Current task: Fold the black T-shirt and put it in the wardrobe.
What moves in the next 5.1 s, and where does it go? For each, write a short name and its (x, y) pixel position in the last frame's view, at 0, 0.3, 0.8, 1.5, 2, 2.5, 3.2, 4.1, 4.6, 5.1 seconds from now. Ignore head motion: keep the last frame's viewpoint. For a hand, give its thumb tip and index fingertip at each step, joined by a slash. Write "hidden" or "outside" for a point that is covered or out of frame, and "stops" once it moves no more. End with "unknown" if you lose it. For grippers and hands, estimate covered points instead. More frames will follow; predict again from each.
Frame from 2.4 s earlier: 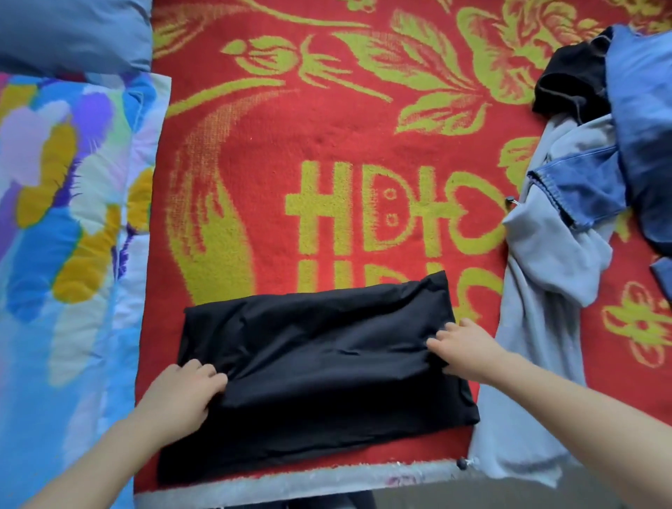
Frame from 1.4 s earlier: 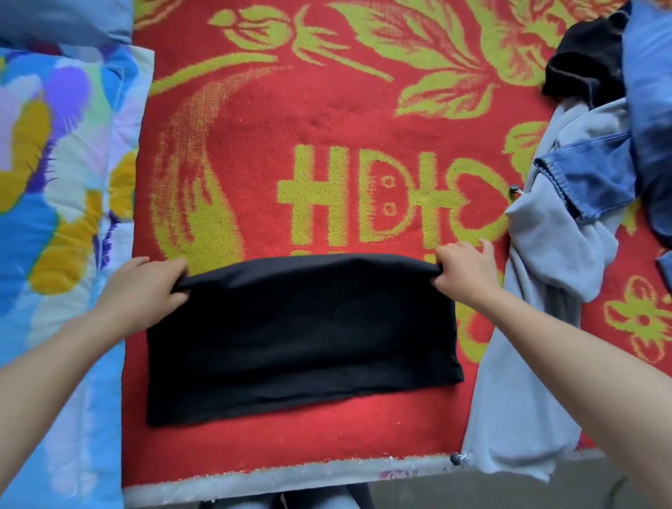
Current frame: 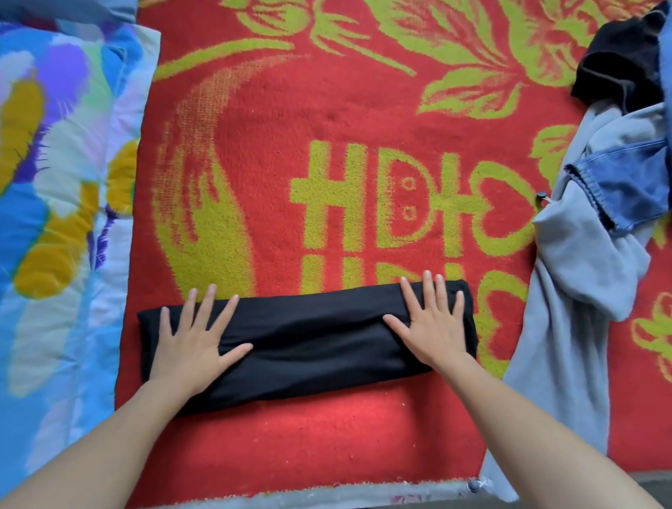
black T-shirt: (310, 344) (312, 344) (311, 346) (183, 385) (202, 366) (207, 358) (168, 380) hidden hidden hidden
left hand: (252, 338)/(228, 295) (253, 338)/(229, 293) (296, 411)/(289, 352) (59, 409)/(105, 382) (226, 462)/(218, 370) (209, 428)/(215, 351) (181, 418)/(192, 368) unknown
right hand: (386, 314)/(405, 275) (429, 296)/(461, 271) (436, 317)/(442, 312) (124, 421)/(151, 346) (311, 439)/(269, 380) (309, 399)/(280, 372) (301, 374)/(273, 358) unknown

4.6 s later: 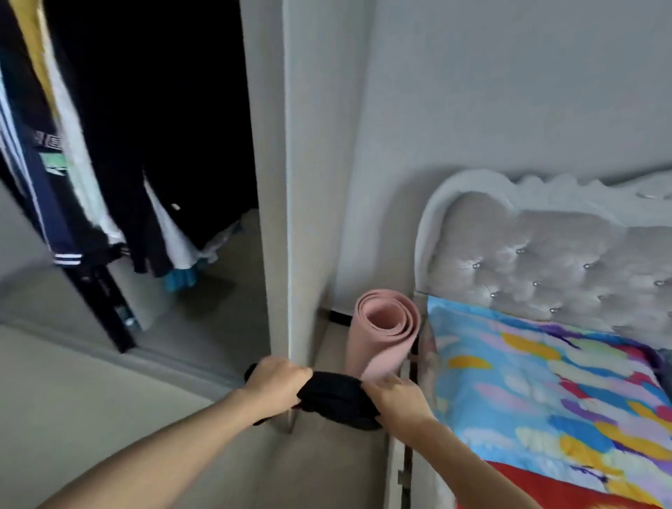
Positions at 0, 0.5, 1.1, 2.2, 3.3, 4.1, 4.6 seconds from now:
black T-shirt: (323, 397) (72, 372) (106, 317) (252, 305) (293, 306) stops
left hand: (299, 385)/(303, 379) (21, 451)/(71, 398) (94, 328)/(117, 319) (246, 318)/(247, 314) (280, 334)/(285, 320) (254, 309)/(256, 311) (201, 346)/(206, 345)
right hand: (386, 439)/(373, 401) (178, 386)/(158, 368) (196, 342)/(182, 322) (274, 338)/(277, 329) (299, 328)/(308, 319) (263, 325)/(276, 311) (166, 418)/(200, 397)

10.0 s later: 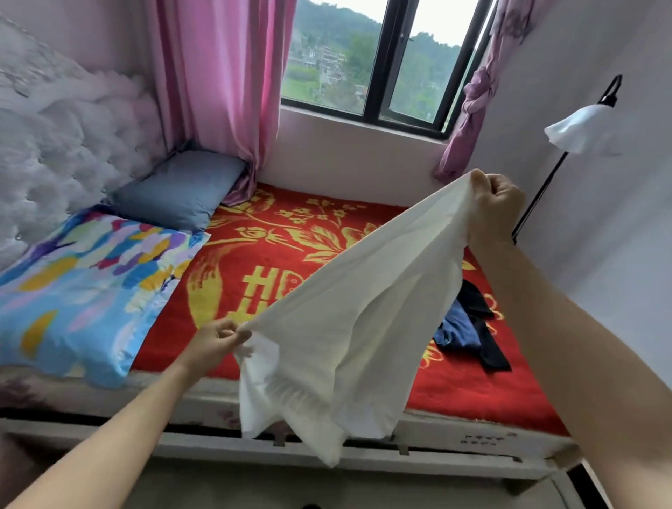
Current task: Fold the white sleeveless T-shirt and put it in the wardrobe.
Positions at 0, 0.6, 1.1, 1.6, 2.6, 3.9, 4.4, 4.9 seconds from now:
white sleeveless T-shirt: (357, 325) (316, 263) (308, 288) (348, 242) (310, 240) (288, 232) (287, 243) (278, 249)
left hand: (260, 331)/(242, 344) (295, 206)/(299, 203) (304, 225)/(310, 220) (324, 248)/(295, 245) (288, 230)/(288, 228) (278, 219)/(276, 230) (270, 219)/(271, 208) (261, 219)/(257, 221)
right hand: (473, 170)/(467, 184) (365, 237)/(368, 225) (308, 249)/(310, 257) (340, 173)/(352, 175) (346, 173)/(341, 173) (309, 182)/(305, 169) (336, 201)/(338, 195) (326, 209)/(333, 194)

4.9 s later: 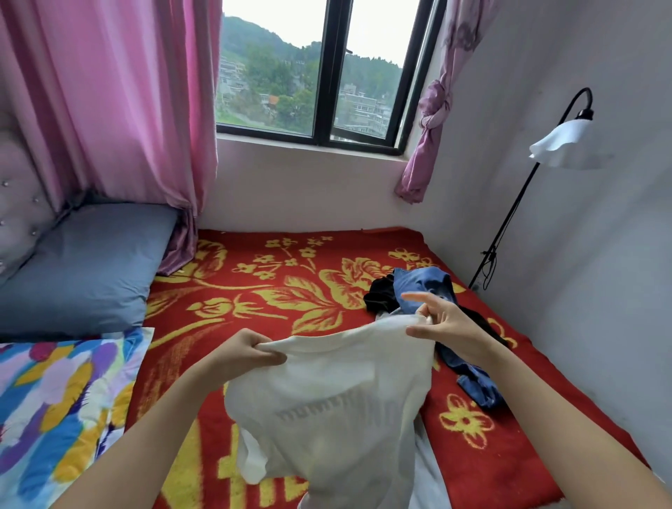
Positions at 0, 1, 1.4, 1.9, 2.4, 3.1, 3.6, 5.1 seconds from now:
white sleeveless T-shirt: (341, 420) (326, 440) (320, 439) (327, 436) (326, 425) (263, 389) (298, 424) (246, 384)
left hand: (289, 359)/(283, 366) (258, 397)/(250, 384) (229, 394)/(254, 373) (256, 373)/(248, 369) (254, 343)/(251, 339) (161, 247)/(164, 242) (163, 318)/(169, 311) (186, 246)/(176, 233)
right hand: (401, 328)/(397, 297) (388, 351)/(404, 343) (380, 358)/(356, 331) (405, 344)/(395, 339) (419, 325)/(406, 320) (363, 278)/(377, 281) (423, 254)/(428, 258) (314, 253)/(323, 251)

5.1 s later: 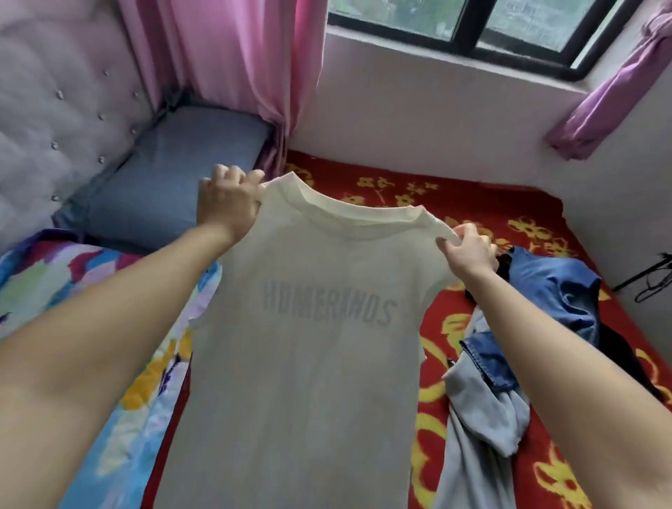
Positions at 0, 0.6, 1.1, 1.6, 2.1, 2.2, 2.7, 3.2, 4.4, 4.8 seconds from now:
white sleeveless T-shirt: (310, 383) (298, 403) (295, 399) (307, 403) (308, 405) (309, 405) (308, 401) (298, 419) (303, 452) (303, 452)
left hand: (263, 197)/(252, 174) outside/(209, 466) outside outside outside outside outside outside (224, 385)/(226, 381) (248, 337)/(247, 328)
right hand: (436, 236)/(449, 233) outside/(387, 489) outside outside outside outside outside outside (355, 404)/(358, 400) (365, 347)/(364, 338)

